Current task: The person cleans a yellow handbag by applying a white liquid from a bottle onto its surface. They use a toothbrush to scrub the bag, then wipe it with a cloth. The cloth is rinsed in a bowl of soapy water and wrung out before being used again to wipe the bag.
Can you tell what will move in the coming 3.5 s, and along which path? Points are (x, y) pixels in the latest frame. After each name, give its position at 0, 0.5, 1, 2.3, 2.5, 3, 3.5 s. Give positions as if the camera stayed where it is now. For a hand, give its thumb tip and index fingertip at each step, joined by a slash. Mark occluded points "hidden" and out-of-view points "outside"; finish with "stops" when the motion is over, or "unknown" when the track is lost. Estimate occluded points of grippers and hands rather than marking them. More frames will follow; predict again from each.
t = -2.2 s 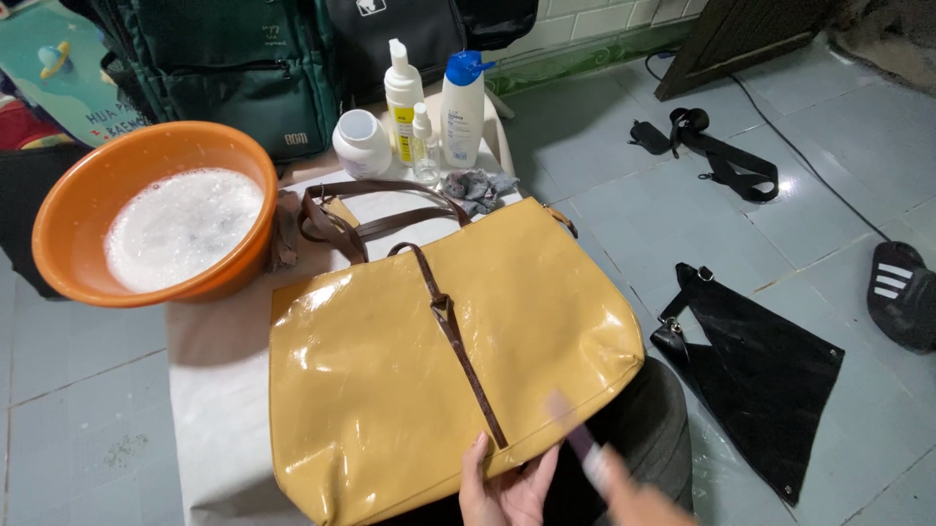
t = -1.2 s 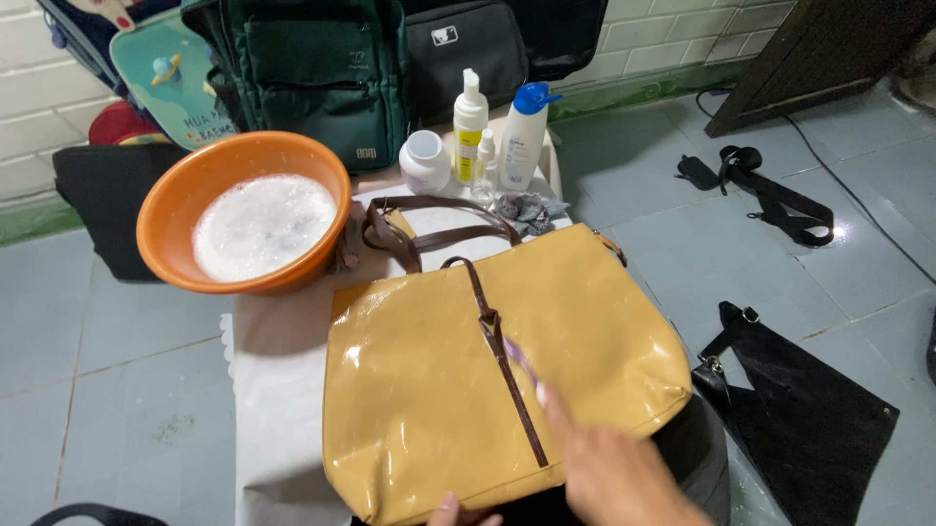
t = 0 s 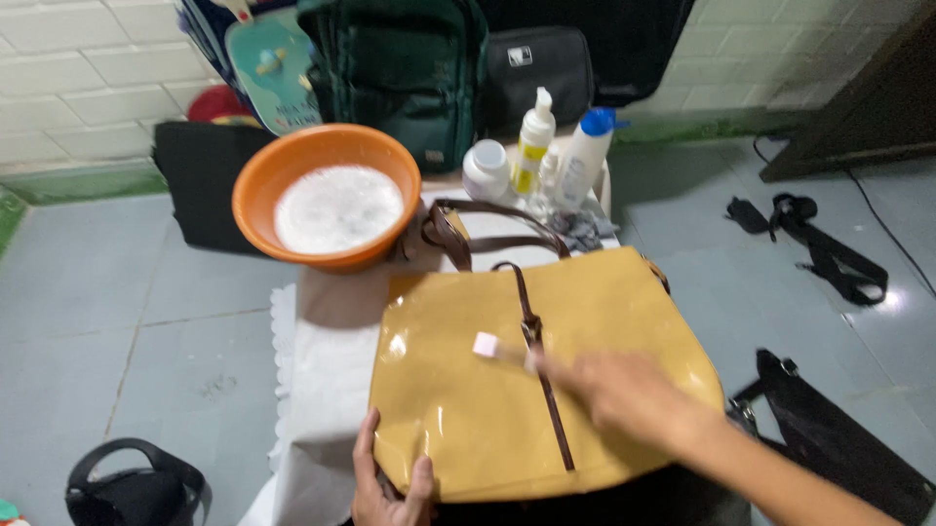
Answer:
purple and white toothbrush: (529, 359) (432, 379) (362, 363) (374, 363) stops
pink and grey cloth: hidden hidden hidden (533, 300) (529, 305) (442, 299) (434, 329)
yellow handbag with brown straps: (535, 373) (559, 376) stops
left hand: (421, 462)/(369, 414) (431, 413)/(437, 395) (367, 360)/(377, 363) (507, 309)/(510, 317) (469, 311)/(468, 323) (396, 300)/(379, 299) unknown
right hand: (595, 388)/(532, 358) (483, 413)/(458, 372) (487, 363)/(470, 335) (559, 261)/(558, 296) (603, 255)/(604, 279) (481, 260)/(485, 274) (439, 346)/(409, 312)

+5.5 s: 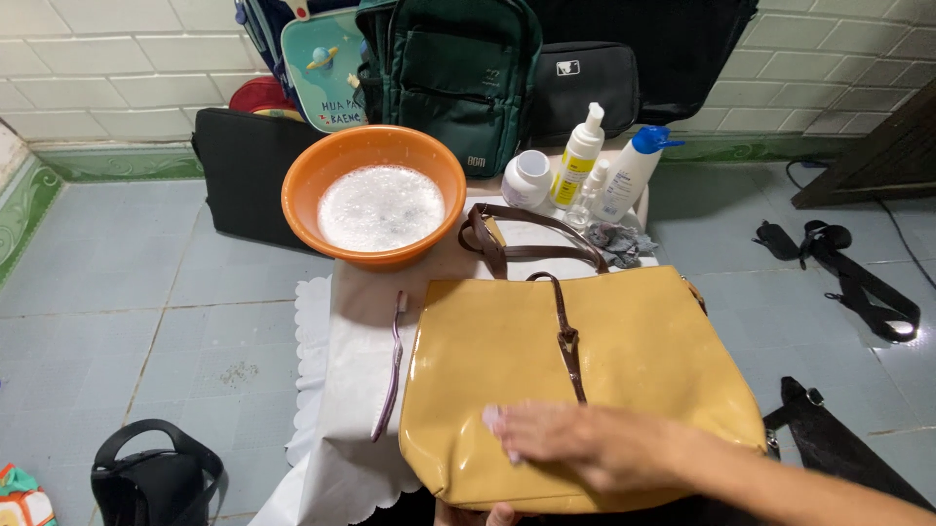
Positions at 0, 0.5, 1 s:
pink and grey cloth: (509, 430) (573, 377) (549, 375)
right hand: (554, 458)/(496, 444) (584, 346)/(559, 362) (558, 377)/(570, 405)

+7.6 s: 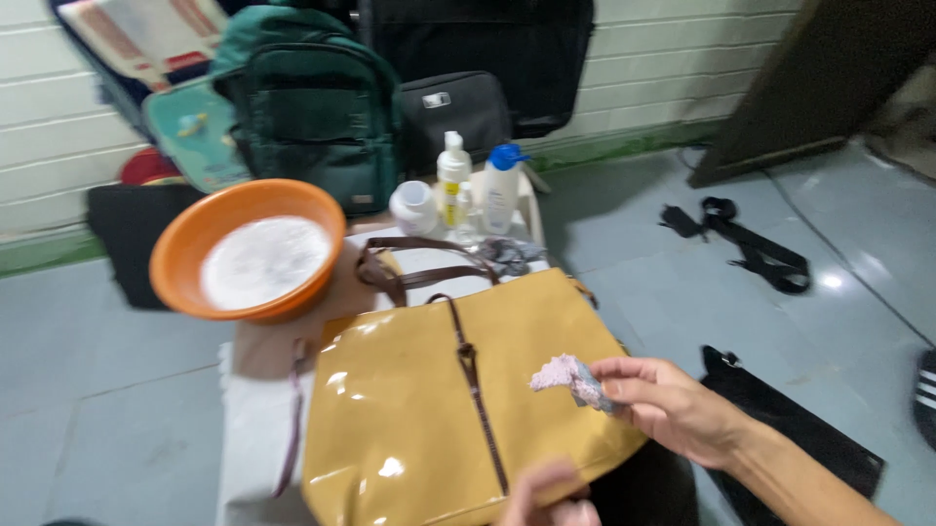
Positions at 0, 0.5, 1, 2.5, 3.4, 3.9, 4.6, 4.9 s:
pink and grey cloth: (572, 381) (462, 366) (247, 216) (305, 262) (305, 261) (300, 273) (252, 239) (270, 252)
left hand: (595, 505)/(575, 470) (473, 394)/(488, 367) outside/(166, 501) (291, 277)/(289, 260) (289, 275)/(282, 274) (292, 288)/(286, 283) (236, 224)/(255, 224) (249, 223)/(264, 224)
right hand: (604, 389)/(582, 378) (457, 336)/(451, 365) (218, 191)/(251, 202) (310, 271)/(305, 250) (320, 277)/(323, 266) (324, 276)/(327, 264) (344, 289)/(329, 292) (340, 299)/(325, 305)

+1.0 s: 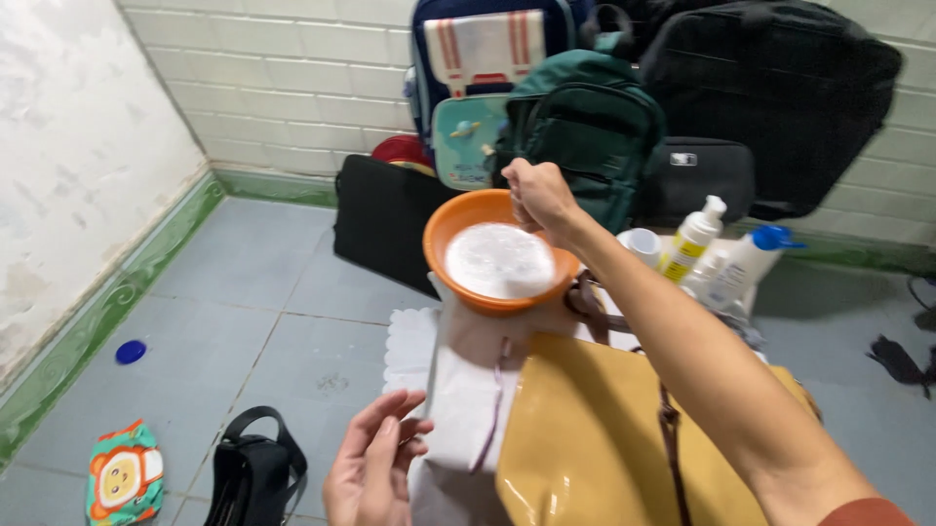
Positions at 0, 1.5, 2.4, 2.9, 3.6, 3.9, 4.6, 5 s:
pink and grey cloth: (521, 197) (513, 249) (516, 248) (505, 257) (501, 216) (514, 232) (520, 218) (510, 254)
left hand: (393, 422)/(403, 396) (496, 258)/(493, 242) (499, 255)/(491, 252) (496, 267)/(486, 261) (498, 200)/(505, 205) (512, 203)/(517, 207) (521, 187)/(532, 184) (498, 242)/(498, 248)
right hand: (506, 171)/(533, 188) (521, 258)/(521, 239) (526, 266)/(529, 258) (524, 267)/(528, 257) (539, 284)/(521, 281) (542, 291)/(521, 292) (552, 229)/(538, 221) (529, 265)/(521, 261)

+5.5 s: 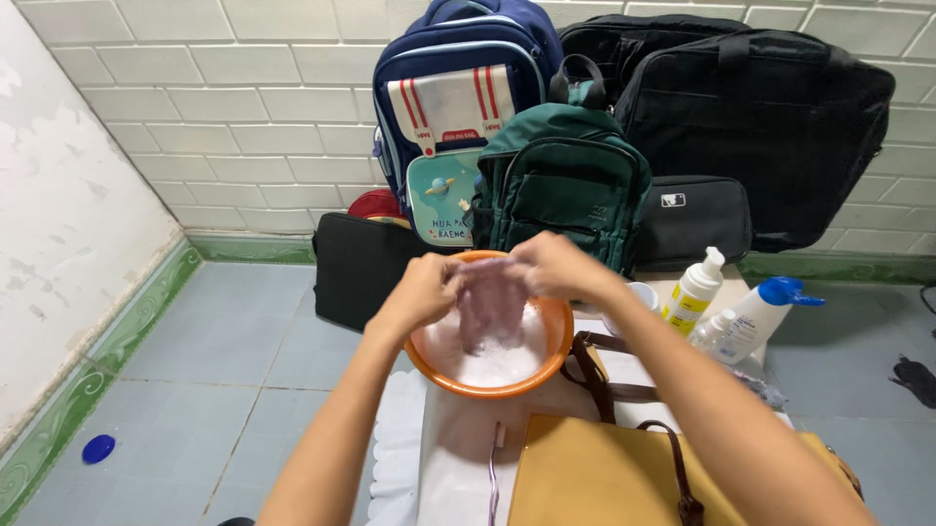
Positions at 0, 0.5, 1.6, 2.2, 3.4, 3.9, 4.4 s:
pink and grey cloth: (490, 301) (483, 324) hidden (470, 255) (459, 259) (436, 255) (479, 249)
left hand: (461, 280)/(470, 285) (466, 342)/(467, 331) (480, 329)/(470, 335) (472, 205)/(466, 210) (444, 239)/(449, 228) (437, 219)/(428, 210) (479, 262)/(481, 254)
right hand: (514, 275)/(505, 280) (497, 338)/(489, 329) (493, 343)/(490, 336) (471, 219)/(463, 218) (466, 291)/(462, 290) (460, 296)/(456, 259) (460, 234)/(470, 240)

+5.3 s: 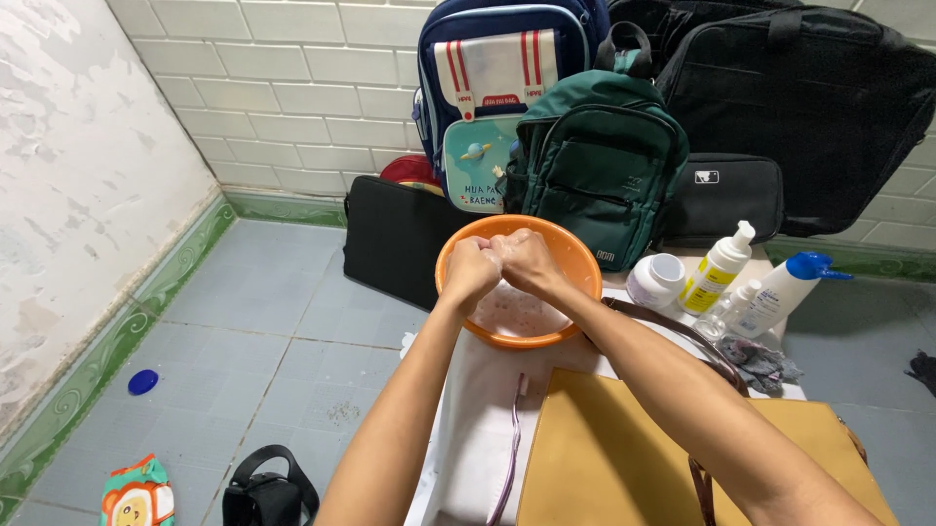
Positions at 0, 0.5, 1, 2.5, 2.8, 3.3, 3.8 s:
pink and grey cloth: (494, 251) (502, 232) (554, 254) (555, 311) (553, 319) (559, 314) (556, 322)
small greyish cloth: hidden hidden hidden hidden hidden (522, 275) (488, 228)
left hand: (498, 249)/(502, 255) (515, 239)/(505, 228) (546, 241)/(539, 239) (523, 296)/(524, 278) (505, 290)/(518, 281) (516, 271)/(515, 268) (478, 199)/(482, 211)
right hand: (486, 243)/(494, 258) (504, 240)/(483, 226) (562, 271)/(560, 246) (544, 327)/(538, 294) (551, 340)/(559, 328) (547, 322)/(571, 329) (464, 283)/(481, 228)

